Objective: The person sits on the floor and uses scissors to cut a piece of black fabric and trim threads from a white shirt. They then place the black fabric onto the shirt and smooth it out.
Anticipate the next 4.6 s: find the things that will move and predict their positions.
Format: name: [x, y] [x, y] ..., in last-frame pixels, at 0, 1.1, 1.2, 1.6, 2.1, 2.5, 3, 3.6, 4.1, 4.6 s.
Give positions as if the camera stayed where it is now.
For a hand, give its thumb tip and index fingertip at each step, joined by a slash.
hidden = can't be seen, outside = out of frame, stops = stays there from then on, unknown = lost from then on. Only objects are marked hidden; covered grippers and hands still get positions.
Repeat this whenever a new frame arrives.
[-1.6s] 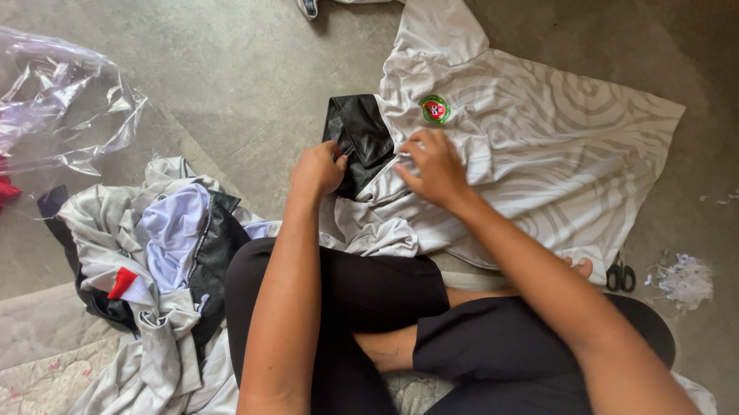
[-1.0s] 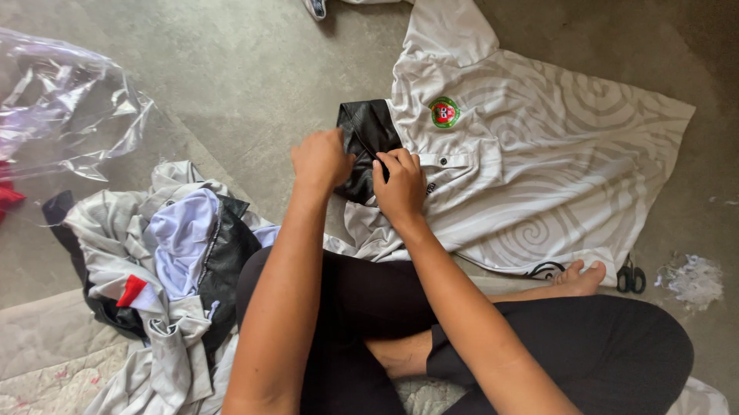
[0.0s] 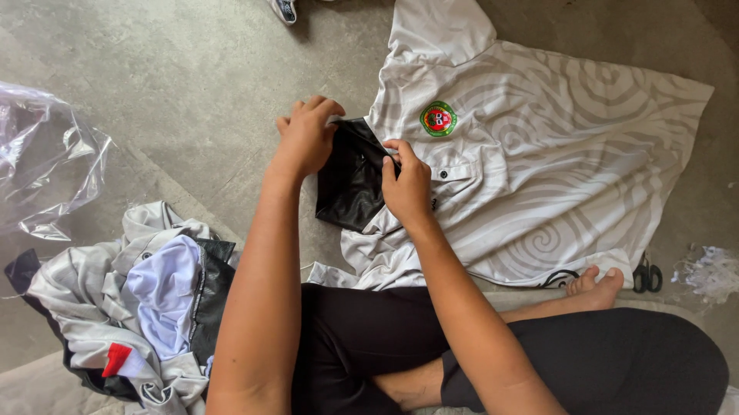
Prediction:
white patterned polo shirt with black collar: [514, 161] [512, 164] [512, 165] [514, 166] [512, 165] [506, 167] [505, 170] [504, 167] [507, 171] [519, 191]
left hand: [336, 127]/[342, 120] [335, 137]/[343, 130] [336, 135]/[342, 129] [336, 131]/[334, 125] [335, 149]/[335, 141] [330, 154]/[331, 134] [340, 138]/[342, 120] [310, 147]/[309, 134] [342, 199]/[333, 182] [355, 214]/[364, 202]
right hand: [387, 158]/[384, 147] [403, 160]/[398, 148] [405, 161]/[398, 150] [410, 154]/[402, 146] [426, 142]/[420, 132] [405, 144]/[416, 144] [338, 207]/[347, 179] [360, 192]/[354, 149] [377, 183]/[373, 164] [388, 204]/[392, 198]

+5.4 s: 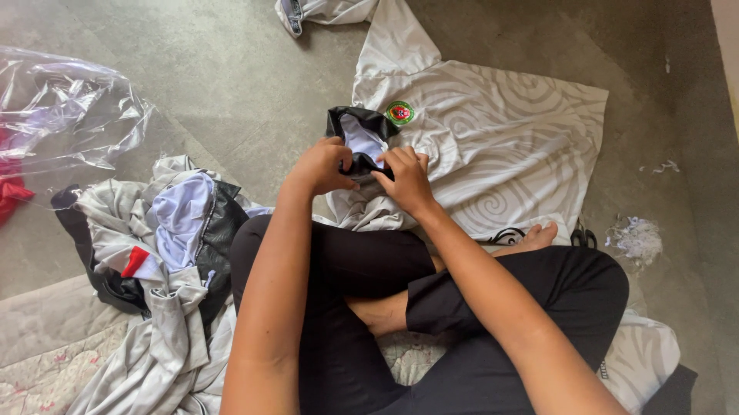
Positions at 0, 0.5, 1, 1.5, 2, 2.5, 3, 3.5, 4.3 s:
white patterned polo shirt with black collar: [464, 151] [461, 148] [459, 144] [455, 138] [457, 140] [455, 137] [451, 131] [448, 126] [445, 126]
left hand: [354, 175]/[343, 165] [315, 136]/[318, 137] [326, 135]/[308, 139] [319, 131]/[310, 121] [319, 164]/[319, 157] [338, 152]/[336, 149] [345, 102]/[332, 115] [332, 104]/[332, 101] [326, 100]/[307, 88]
right hand: [371, 176]/[378, 159] [366, 182]/[376, 177] [364, 180]/[371, 178] [362, 160]/[366, 157] [376, 140]/[379, 132] [388, 148]/[396, 129] [359, 156]/[361, 127] [343, 158]/[345, 128] [329, 137]/[327, 128]

